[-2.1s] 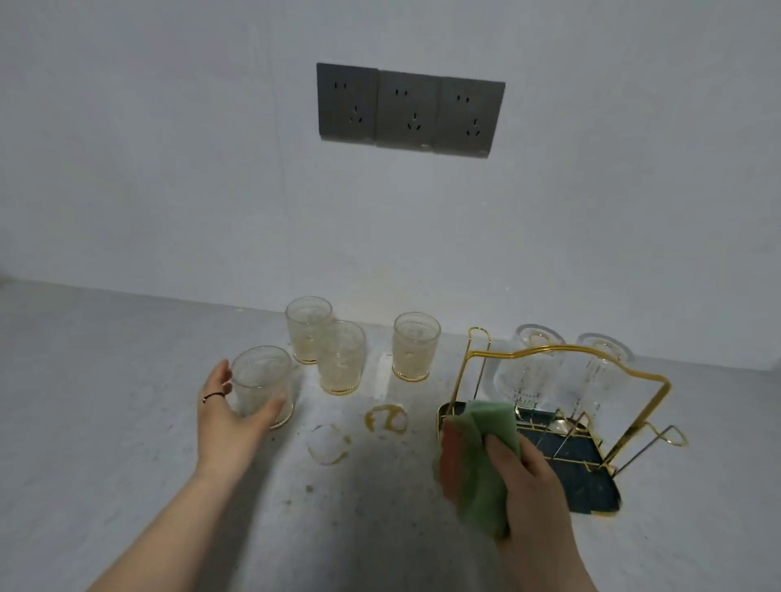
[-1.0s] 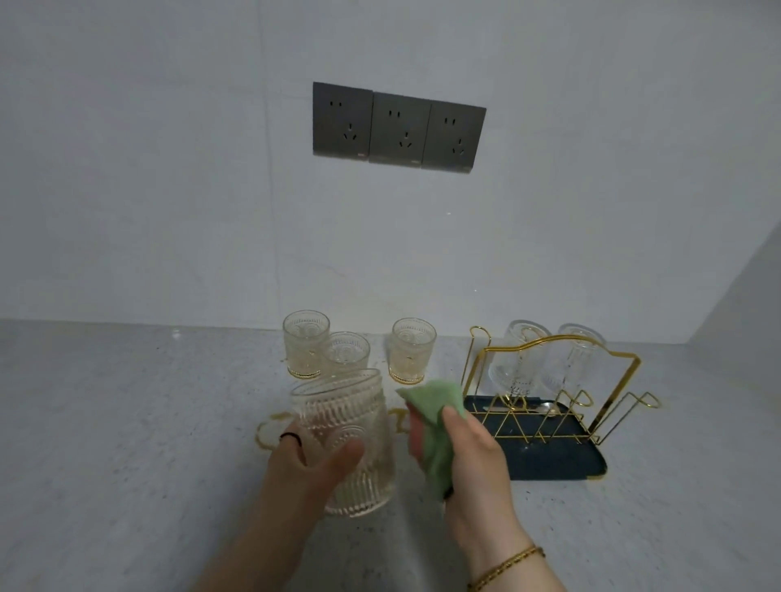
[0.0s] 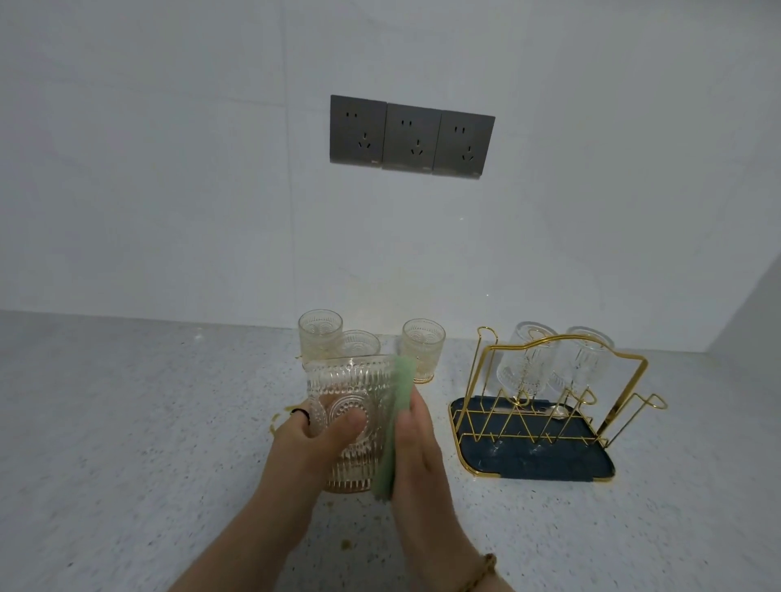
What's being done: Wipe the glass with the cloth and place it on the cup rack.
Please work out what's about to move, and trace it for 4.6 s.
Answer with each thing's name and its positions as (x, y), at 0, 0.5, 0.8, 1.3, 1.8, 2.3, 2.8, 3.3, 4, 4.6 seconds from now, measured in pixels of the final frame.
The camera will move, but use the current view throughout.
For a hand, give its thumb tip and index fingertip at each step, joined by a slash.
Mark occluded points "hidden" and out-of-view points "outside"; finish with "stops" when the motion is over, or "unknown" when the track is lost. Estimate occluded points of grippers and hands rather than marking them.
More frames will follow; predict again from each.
embossed clear glass: (353, 422) (358, 418) (369, 426) (369, 425) (368, 411) (360, 422) (350, 434) (362, 436) (355, 416) (359, 425)
green and pink cloth: (394, 425) (395, 418) (406, 407) (411, 423) (408, 411) (403, 402) (397, 420) (407, 421) (401, 400) (401, 407)
left hand: (381, 407)/(355, 409) (385, 396)/(364, 401) (375, 407)/(362, 409) (396, 411)/(366, 396) (386, 391)/(393, 401) (368, 406)/(398, 404) (341, 416)/(385, 415) (371, 412)/(361, 393) (374, 405)/(391, 406) (369, 406)/(373, 393)
right hand: (383, 404)/(368, 364) (383, 412)/(383, 360) (407, 387)/(360, 379) (416, 405)/(373, 390) (395, 392)/(386, 354) (396, 370)/(356, 374) (374, 411)/(352, 382) (398, 399)/(365, 386) (393, 384)/(376, 345) (402, 383)/(361, 378)

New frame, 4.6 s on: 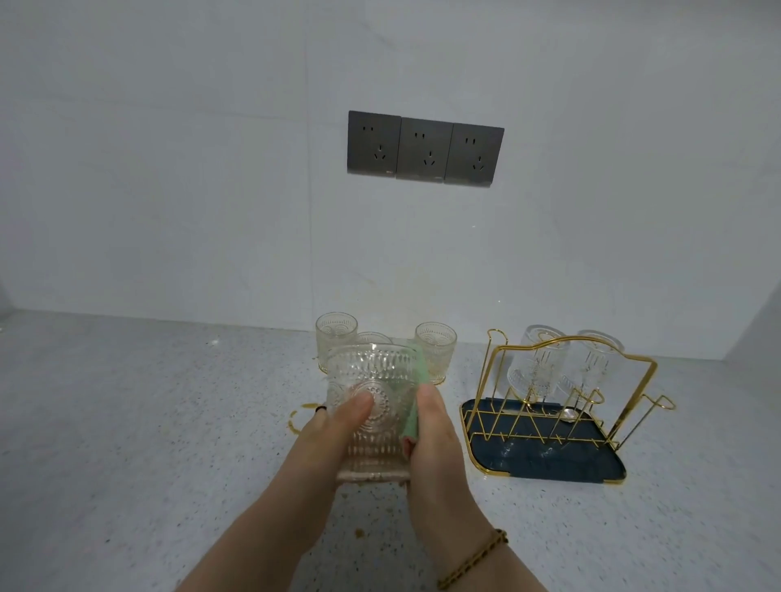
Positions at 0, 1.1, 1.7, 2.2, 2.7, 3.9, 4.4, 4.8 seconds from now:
embossed clear glass: (373, 411) (372, 405) (358, 401) (345, 393) (381, 397) (354, 388) (358, 409) (368, 419)
green and pink cloth: (412, 397) (414, 391) (394, 393) (373, 396) (427, 375) hidden hidden hidden
left hand: (383, 391)/(386, 385) (368, 377)/(404, 379) (362, 379)/(381, 374) (337, 360)/(363, 368) (357, 352)/(383, 366) (334, 347)/(365, 355) (363, 398)/(378, 388) (379, 410)/(397, 399)

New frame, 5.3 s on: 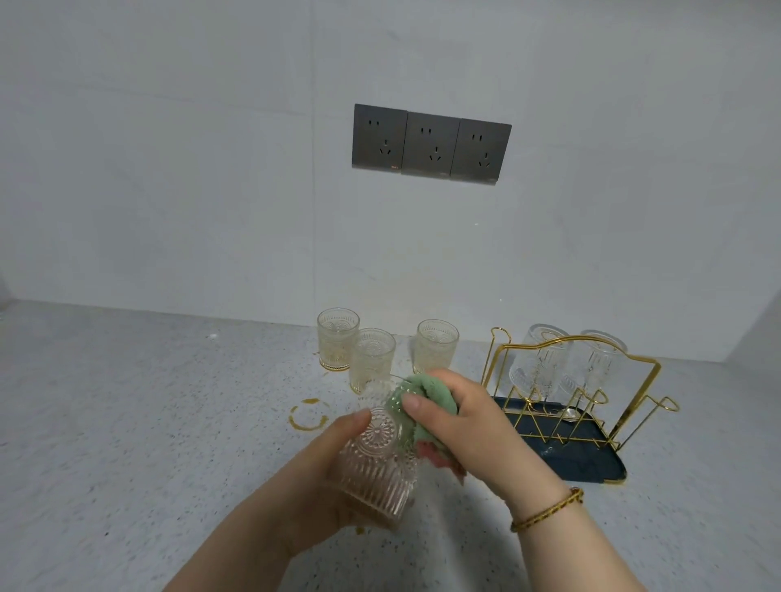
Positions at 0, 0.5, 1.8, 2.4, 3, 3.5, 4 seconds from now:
embossed clear glass: (382, 449) (379, 434) (377, 456) (383, 432) (375, 445) (368, 445) (365, 443)
green and pink cloth: (428, 413) (420, 417) (362, 477) (370, 454) (377, 452) (373, 455) (366, 463)
left hand: (388, 420)/(424, 431) (356, 415)/(370, 420) (357, 404)/(385, 418) (361, 396)/(391, 407) (346, 404)/(379, 404) (343, 402)/(370, 406) (356, 419)/(372, 406)
right hand: (396, 395)/(403, 405) (405, 390)/(412, 393) (356, 509)/(350, 500) (372, 467)/(356, 470) (367, 463)/(372, 487) (363, 470)/(362, 486) (360, 475)/(362, 485)

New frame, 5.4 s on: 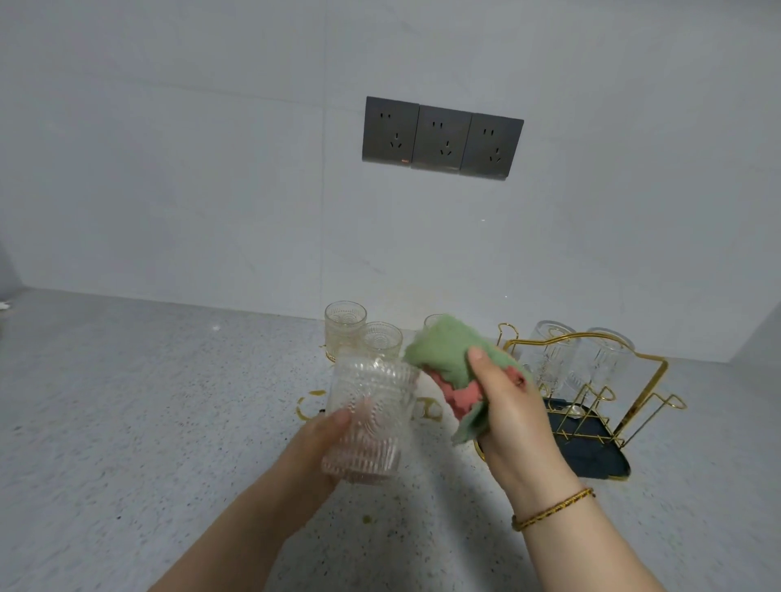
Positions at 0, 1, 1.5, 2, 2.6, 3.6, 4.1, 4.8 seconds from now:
embossed clear glass: (369, 417) (387, 382) (393, 422) (399, 450) (406, 443) (398, 436) (399, 440) (405, 422)
green and pink cloth: (458, 369) (417, 476) (467, 412) (426, 410) (440, 435) (432, 401) (430, 404) (438, 422)
left hand: (363, 442)/(395, 423) (432, 428)/(383, 366) (432, 477)/(393, 391) (424, 491)/(400, 397) (425, 499)/(399, 390) (353, 403)/(408, 431) (361, 408)/(414, 446) (402, 418)/(387, 386)
right hand: (459, 348)/(444, 340) (455, 395)/(376, 389) (504, 374)/(430, 356) (421, 381)/(403, 359) (416, 398)/(433, 415) (420, 374)/(408, 358) (417, 378)/(406, 360) (433, 391)/(428, 393)

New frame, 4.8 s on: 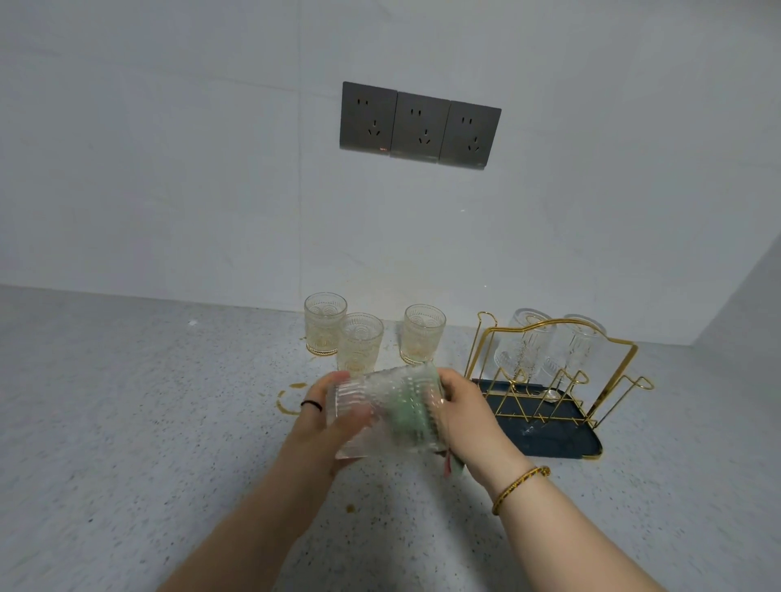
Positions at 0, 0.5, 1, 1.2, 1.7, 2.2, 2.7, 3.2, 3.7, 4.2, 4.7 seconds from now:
embossed clear glass: (386, 411) (390, 411) (390, 430) (417, 420) (420, 371) (477, 296) (478, 284) (480, 339) stops
green and pink cloth: (419, 410) (422, 407) (431, 423) (459, 430) (512, 403) (532, 408) (535, 418) (533, 414) (527, 409) (487, 406) (450, 387)
left hand: (383, 407)/(367, 376) (382, 414)/(378, 380) (368, 406)/(395, 406) (415, 398)/(391, 369) (431, 349)/(407, 320) (499, 282)/(472, 245) (507, 276)/(486, 237) (501, 348)/(497, 304) (490, 337)/(493, 295) (353, 342)/(354, 335) (379, 364)/(335, 338)
right hand: (414, 380)/(408, 382) (417, 372)/(409, 370) (429, 388)/(421, 386) (454, 396)/(441, 393) (528, 364)/(510, 364) (534, 380)/(526, 377) (541, 389)/(531, 383) (533, 389)/(531, 382) (526, 386)/(526, 377) (490, 377)/(483, 370) (456, 361)/(448, 357)

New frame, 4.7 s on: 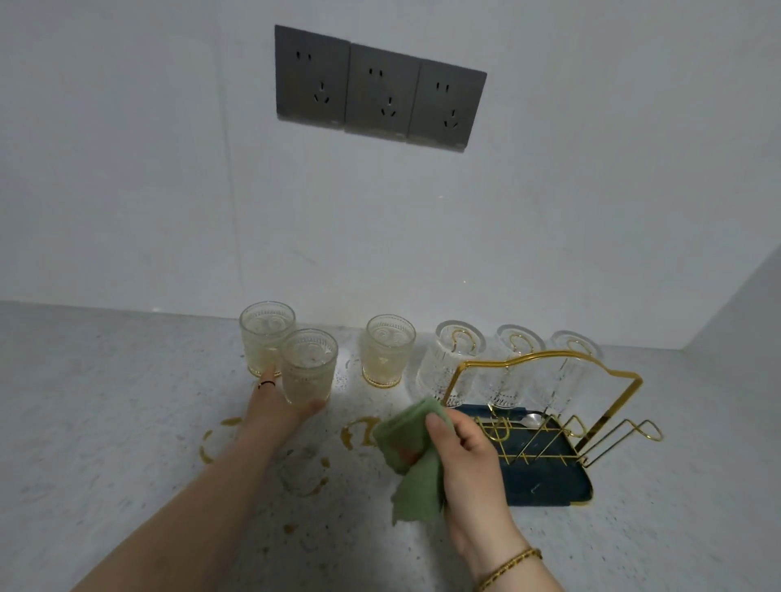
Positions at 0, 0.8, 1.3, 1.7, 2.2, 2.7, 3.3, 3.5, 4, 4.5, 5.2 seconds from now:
embossed clear glass: (309, 369) (302, 387) (357, 483) (374, 529) (399, 540) (411, 530) (410, 508) (422, 496) (399, 508) (382, 498) (405, 481)
green and pink cloth: (414, 454) (426, 467) (465, 470) (437, 563) (444, 569) (473, 493) (474, 505) (465, 495) (453, 499) (423, 563) (444, 492)
left hand: (332, 397)/(281, 361) (325, 398)/(278, 369) (382, 486)/(338, 416) (387, 491)/(399, 472) (433, 525)/(413, 472) (459, 536)/(386, 446) (426, 463)/(382, 431) (414, 451)/(369, 402) (425, 483)/(391, 436) (406, 477)/(382, 452) (382, 429)/(353, 397)
right hand: (424, 414)/(413, 413) (443, 423)/(428, 414) (497, 416)/(488, 428) (436, 505)/(450, 402) (446, 478)/(454, 413) (474, 449)/(417, 401) (471, 444)/(393, 434) (462, 438)/(451, 381) (441, 447)/(402, 415) (417, 521)/(417, 415) (449, 448)/(440, 394)

